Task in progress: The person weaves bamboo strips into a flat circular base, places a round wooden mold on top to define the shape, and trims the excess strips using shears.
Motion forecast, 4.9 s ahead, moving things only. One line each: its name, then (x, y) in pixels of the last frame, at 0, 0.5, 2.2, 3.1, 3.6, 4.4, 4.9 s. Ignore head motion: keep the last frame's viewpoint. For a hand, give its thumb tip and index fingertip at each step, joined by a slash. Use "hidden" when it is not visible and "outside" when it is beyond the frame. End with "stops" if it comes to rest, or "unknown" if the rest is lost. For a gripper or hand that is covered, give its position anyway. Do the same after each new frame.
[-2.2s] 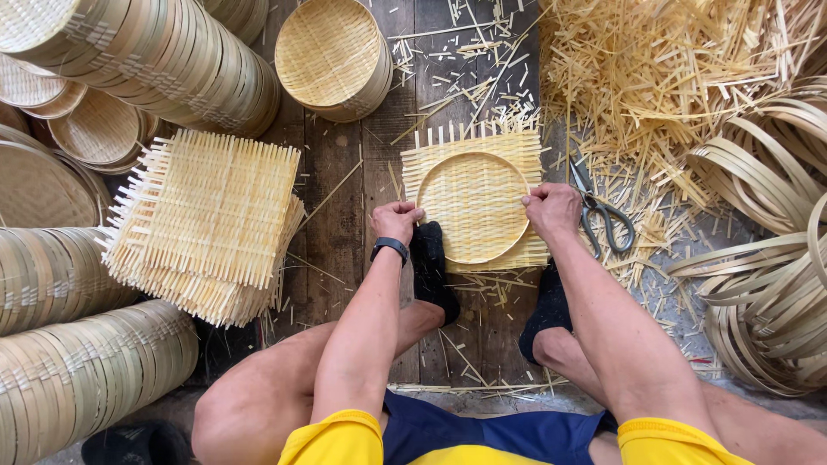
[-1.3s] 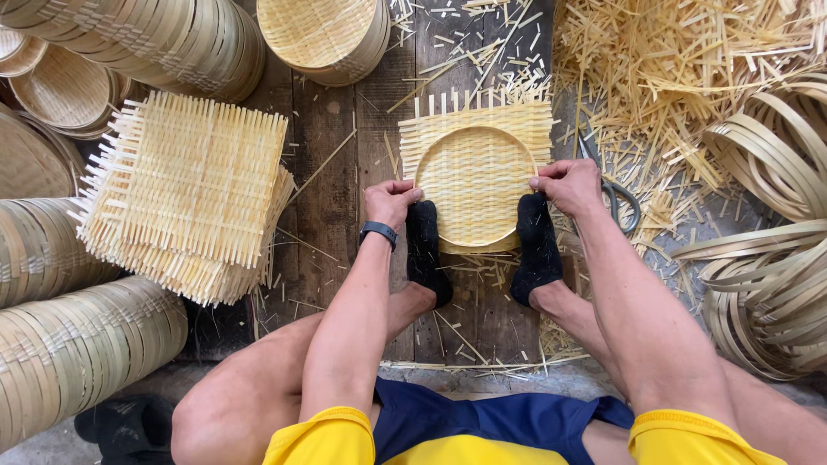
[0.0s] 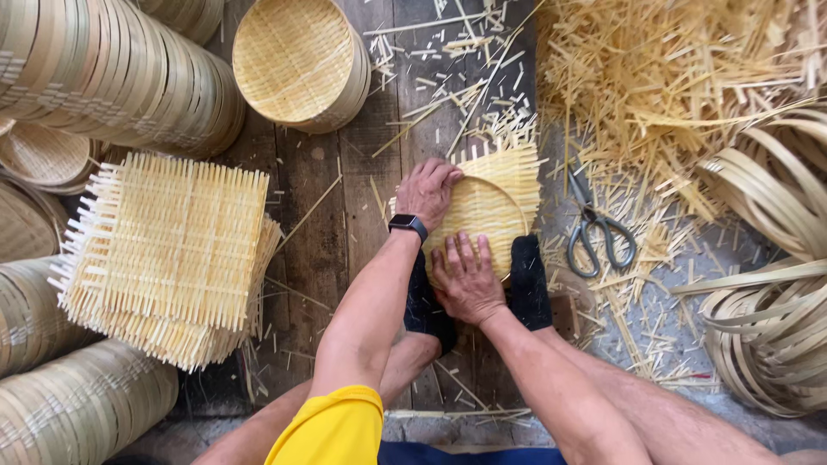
woven bamboo tray base: (481, 217) (462, 236) (503, 213) (474, 250) (474, 250) (466, 251) (473, 237)
metal shears: (593, 225) (593, 225) (593, 225) (593, 225) (593, 225) (580, 237) (614, 233)
short stack of round bamboo trays: (301, 63) (301, 63) (301, 63) (333, 8) outside stops
left hand: (458, 176)/(453, 173) (455, 171)/(453, 173) (484, 243)/(471, 227) (299, 93)/(318, 95) (518, 44)/(511, 34) (494, 263)/(448, 212) (492, 270)/(487, 200)
right hand: (439, 291)/(436, 250) (476, 176)/(473, 175) (653, 229)/(670, 226) unknown

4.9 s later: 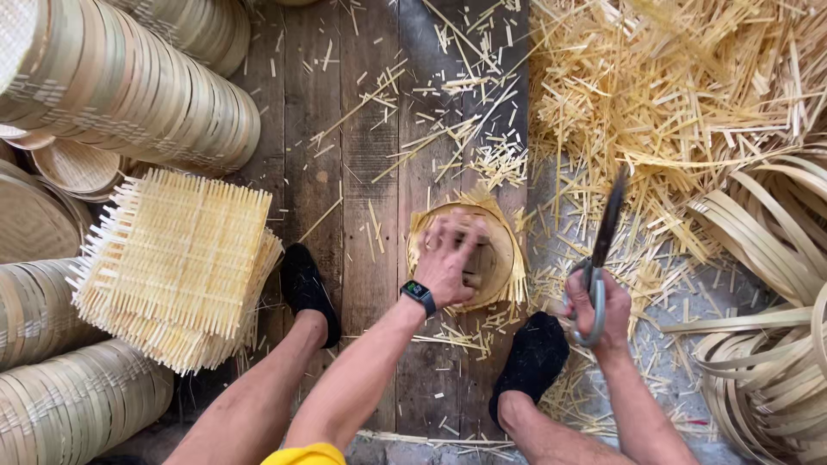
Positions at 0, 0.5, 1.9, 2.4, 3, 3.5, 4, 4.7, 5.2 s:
woven bamboo tray base: (465, 254) (469, 250) (471, 258) (473, 259) (465, 259) (468, 262) (469, 266) (460, 265) (460, 273)
round wooden mold: (468, 258) (470, 251) (473, 260) (475, 259) (466, 259) (469, 261) (470, 267) (461, 265) (460, 274)
metal shears: (600, 261) (564, 273) (554, 243) (538, 237) (540, 242) (544, 241) (526, 235) (533, 245) (521, 239)
left hand: (483, 288)/(477, 220) (484, 275)/(456, 213) (504, 282)/(475, 233) (481, 296)/(497, 253) (483, 282)/(464, 226) (482, 290)/(460, 220) (460, 303)/(483, 233) (477, 293)/(489, 253) (476, 304)/(489, 289)
right hand: (568, 280)/(568, 285) (543, 285)/(565, 287) (555, 262)/(587, 246) (551, 250)/(573, 238) (572, 250)/(583, 245) (570, 244)/(578, 244) (546, 246)/(562, 236) (561, 250)/(569, 247) (551, 246)/(556, 235)

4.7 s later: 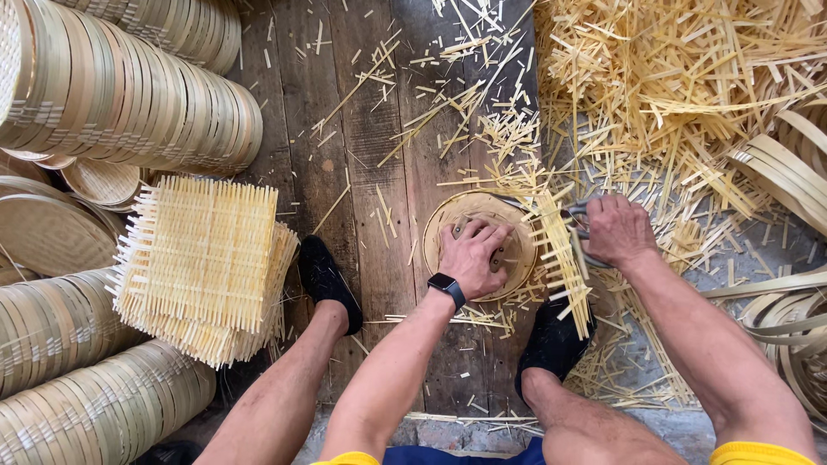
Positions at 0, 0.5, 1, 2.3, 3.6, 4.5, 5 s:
woven bamboo tray base: (481, 245) (482, 253) (477, 257) (499, 258) (495, 242) (482, 232) (453, 240)
round wooden mold: (481, 245) (482, 254) (477, 258) (494, 265) (495, 240) (499, 242) (523, 250)
metal shears: (558, 216) (545, 211) (554, 217) (649, 181) stops
left hand: (500, 272)/(510, 230) (500, 283)/(512, 267) (502, 292)/(499, 288) (501, 208)/(491, 202) (460, 277)/(463, 274) (459, 217)/(465, 206) (407, 205)/(419, 225)
right hand: (590, 219)/(600, 214) (578, 215)/(584, 202) (586, 215)/(596, 215) (546, 245)/(551, 242) (537, 268)/(537, 274) (483, 281)/(529, 220) (521, 294)/(556, 225)

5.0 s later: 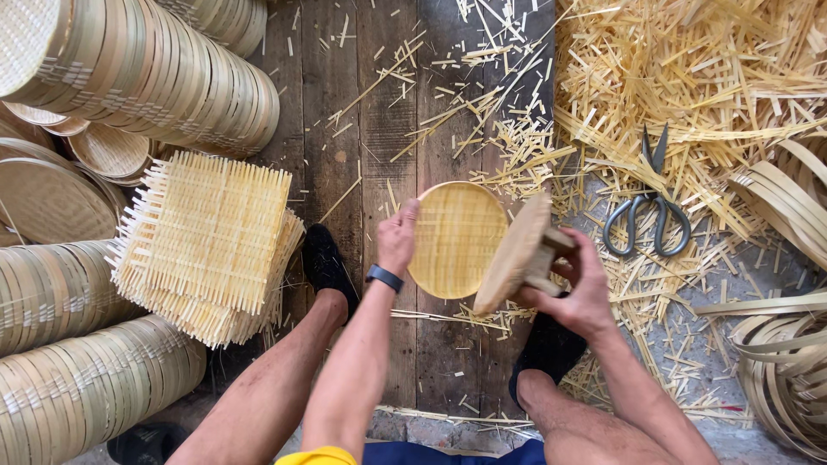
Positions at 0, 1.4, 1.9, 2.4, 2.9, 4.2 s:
woven bamboo tray base: (456, 240) (324, 85) stops
round wooden mold: (523, 256) (553, 252) (485, 223) (481, 220) (481, 220) hidden
square woven bamboo mat: (211, 232) (211, 232) (211, 232) (198, 228) (156, 227) (469, 230)
left hand: (412, 203)/(421, 225) (384, 155)/(370, 140) (380, 216)/(362, 191) (269, 248)/(220, 224) (187, 254)/(170, 226) (419, 239)/(412, 228)
right hand: (522, 296)/(558, 232) (575, 270)/(570, 238) (526, 246)/(520, 244) (538, 268)/(531, 270) (541, 268)/(535, 270) (527, 244)/(532, 237)

